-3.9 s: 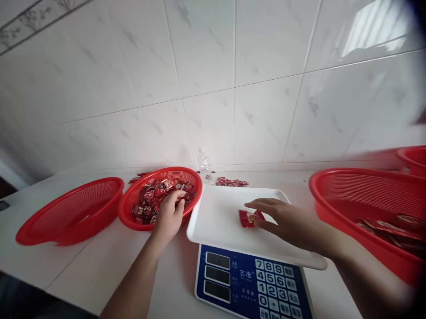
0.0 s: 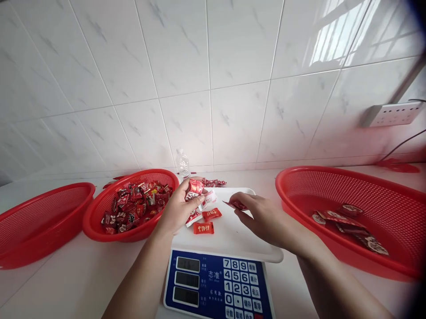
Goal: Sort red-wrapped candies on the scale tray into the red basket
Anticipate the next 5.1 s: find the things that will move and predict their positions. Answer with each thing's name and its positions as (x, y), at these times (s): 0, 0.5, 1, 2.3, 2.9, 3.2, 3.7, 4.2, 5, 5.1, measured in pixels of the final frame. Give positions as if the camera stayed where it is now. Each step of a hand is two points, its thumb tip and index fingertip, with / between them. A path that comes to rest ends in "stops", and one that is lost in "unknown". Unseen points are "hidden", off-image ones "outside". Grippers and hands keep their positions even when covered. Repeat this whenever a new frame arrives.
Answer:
red candy packet with gold picture: (235, 205) (242, 200) (236, 199) (225, 215) (232, 210) (222, 211) (236, 207) stops
red candy packet with white edges: (194, 216) (194, 216) (194, 216) (194, 216) (194, 216) (194, 216) (194, 216) (207, 215) (207, 207) (207, 207)
small orange-red candy: (212, 214) (212, 214) (212, 214) (212, 214) (212, 214) (212, 214) (212, 214) (212, 214) (212, 214) (222, 215)
small white and red candy: (209, 197) (222, 214) (216, 220) (216, 220) (216, 220) (216, 220) (216, 220) (216, 220) hidden hidden
red candy packet with white label: (194, 190) (204, 201) (198, 198) (208, 202) (199, 200) (211, 217) (228, 220) (244, 223) (228, 238) (221, 238)
left hand: (206, 196)/(202, 180) (212, 204)/(211, 188) (197, 192)/(194, 173) (212, 210)/(221, 214) (206, 204)/(196, 189) (224, 226)/(229, 204) (194, 225)/(197, 208) (211, 228)/(217, 207) (229, 252)/(232, 235) (226, 247)/(227, 238)
right hand: (237, 209)/(231, 208) (228, 204)/(229, 210) (231, 202)/(228, 202) (230, 213)/(233, 225) (230, 206)/(225, 193) (221, 217)/(214, 192) (247, 199)/(244, 206) (235, 205)/(227, 205) (241, 225)/(228, 222) (244, 219)/(230, 219)

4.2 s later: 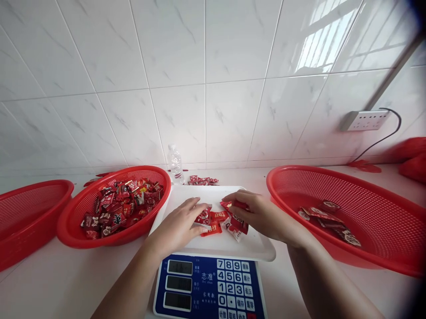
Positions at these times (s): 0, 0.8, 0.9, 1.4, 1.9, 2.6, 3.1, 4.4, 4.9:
red candy packet with gold picture: (240, 206) (240, 206) (240, 206) (240, 206) (228, 212) (226, 217) hidden (226, 222) (226, 222)
red candy packet with white edges: (202, 216) (202, 207) (202, 207) (201, 211) (199, 215) (198, 211) hidden (195, 211) (195, 211)
small orange-red candy: (218, 215) (218, 215) (217, 215) (218, 215) (210, 218) stops
small white and red candy: (233, 231) hidden hidden hidden hidden hidden (217, 212) (194, 220) (194, 220)
red candy packet with white label: (239, 222) (223, 238) (215, 238) (211, 236) stops
left hand: (205, 228)/(211, 206) (224, 253)/(226, 235) (221, 248)/(221, 237) (212, 234)/(214, 212) (208, 230)/(206, 204) (204, 221)/(204, 204) (218, 214)/(217, 227) (148, 216)/(148, 212) (152, 214)/(151, 212)
right hand: (230, 205)/(222, 204) (235, 224)/(222, 221) (238, 218)/(224, 218) (236, 207)/(227, 209) (235, 201)/(225, 202) (228, 205)/(219, 204) (219, 218)/(212, 216) (225, 217)/(216, 209) (227, 218)/(217, 209)

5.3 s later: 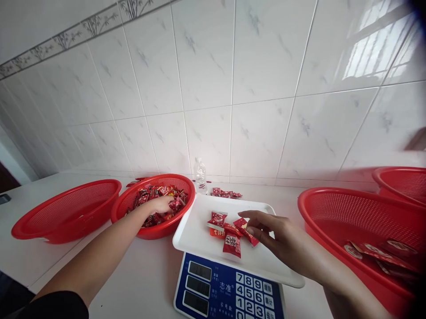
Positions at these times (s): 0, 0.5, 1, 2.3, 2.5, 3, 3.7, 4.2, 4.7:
red candy packet with gold picture: (246, 230) (246, 230) (246, 230) (246, 230) (246, 230) (246, 230) (246, 230) (251, 245) (248, 239)
red candy packet with white edges: (218, 220) (218, 220) (218, 220) (218, 220) (218, 220) hidden hidden hidden (229, 228)
crimson candy packet with white lettering: (176, 204) (206, 185) (206, 186) (209, 189) (211, 191) (213, 193) (213, 194) (222, 206) (228, 213)
small orange-red candy: hidden (210, 208) (253, 207) (230, 212) stops
left hand: (177, 210)/(178, 206) (213, 195)/(211, 184) (217, 196)/(212, 190) (219, 200)/(215, 193) (220, 201)/(216, 194) (222, 203)/(219, 198) (222, 203)/(219, 197) (223, 211)/(222, 208) (229, 218)/(231, 209)
right hand: (248, 227)/(238, 217) (237, 226)/(233, 225) (249, 213)/(263, 229) (220, 257)/(211, 234) (224, 251)/(216, 233) (224, 254)/(219, 244) (223, 253)/(213, 236) (248, 233)/(237, 223) (254, 240)/(239, 219)

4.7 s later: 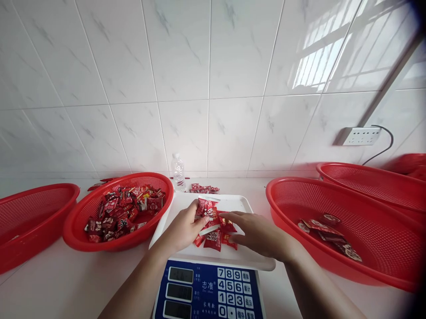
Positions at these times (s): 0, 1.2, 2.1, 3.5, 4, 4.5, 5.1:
red candy packet with gold picture: (229, 236) (233, 243) (233, 243) hidden hidden hidden hidden
red candy packet with white edges: (210, 227) (213, 233) hidden (160, 198) (159, 198) (162, 200) (165, 201)
small orange-red candy: (229, 246) (229, 246) (229, 246) (229, 246) (229, 246) (223, 240) hidden
crimson candy packet with white lettering: (208, 211) (229, 224) (222, 230) (182, 207) (179, 206) (184, 207) (186, 207)
left hand: (210, 216)/(211, 207) (219, 220)/(215, 234) (227, 240)/(229, 228) (167, 199)/(169, 195) (165, 200)/(168, 195) (170, 203)/(173, 194) (175, 203)/(178, 194)
right hand: (233, 234)/(218, 215) (233, 212)/(239, 236) (235, 240)/(229, 231) (232, 205)/(232, 211) (307, 194)/(309, 196) (219, 254)/(206, 222) (218, 223)/(219, 215)

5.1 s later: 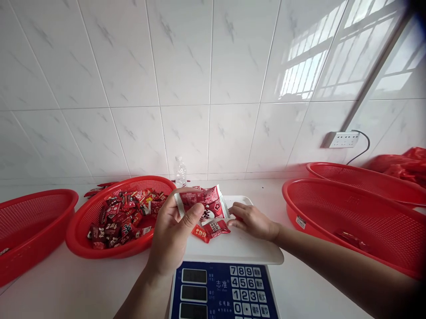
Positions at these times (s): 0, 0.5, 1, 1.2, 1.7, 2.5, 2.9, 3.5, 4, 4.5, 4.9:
red candy packet with white edges: (187, 200) (187, 200) (189, 201) (187, 199) (190, 199) (201, 203) (220, 214) hidden hidden hidden hidden
small orange-red candy: (200, 233) (200, 233) (200, 233) (202, 231) (204, 225) hidden hidden hidden hidden hidden hidden
crimson candy packet with white lettering: (211, 205) (212, 203) (213, 205) (212, 204) (216, 204) (226, 205) (238, 219) (217, 229) stops
left hand: (201, 201)/(201, 193) (199, 201)/(200, 195) (201, 201)/(200, 195) (199, 202)/(196, 194) (201, 202)/(199, 195) (213, 205)/(211, 197) (234, 217)/(228, 209) (211, 222)/(210, 213) (146, 239)/(145, 235) (146, 238)/(146, 235) (153, 235)/(152, 236)
right hand: (228, 222)/(226, 215) (300, 195)/(302, 200) (222, 248)/(210, 213) (203, 250)/(191, 222) (200, 233)/(204, 229) (298, 198)/(297, 200) (244, 211)/(237, 209) (236, 214)/(231, 209) (251, 208)/(242, 201) stops

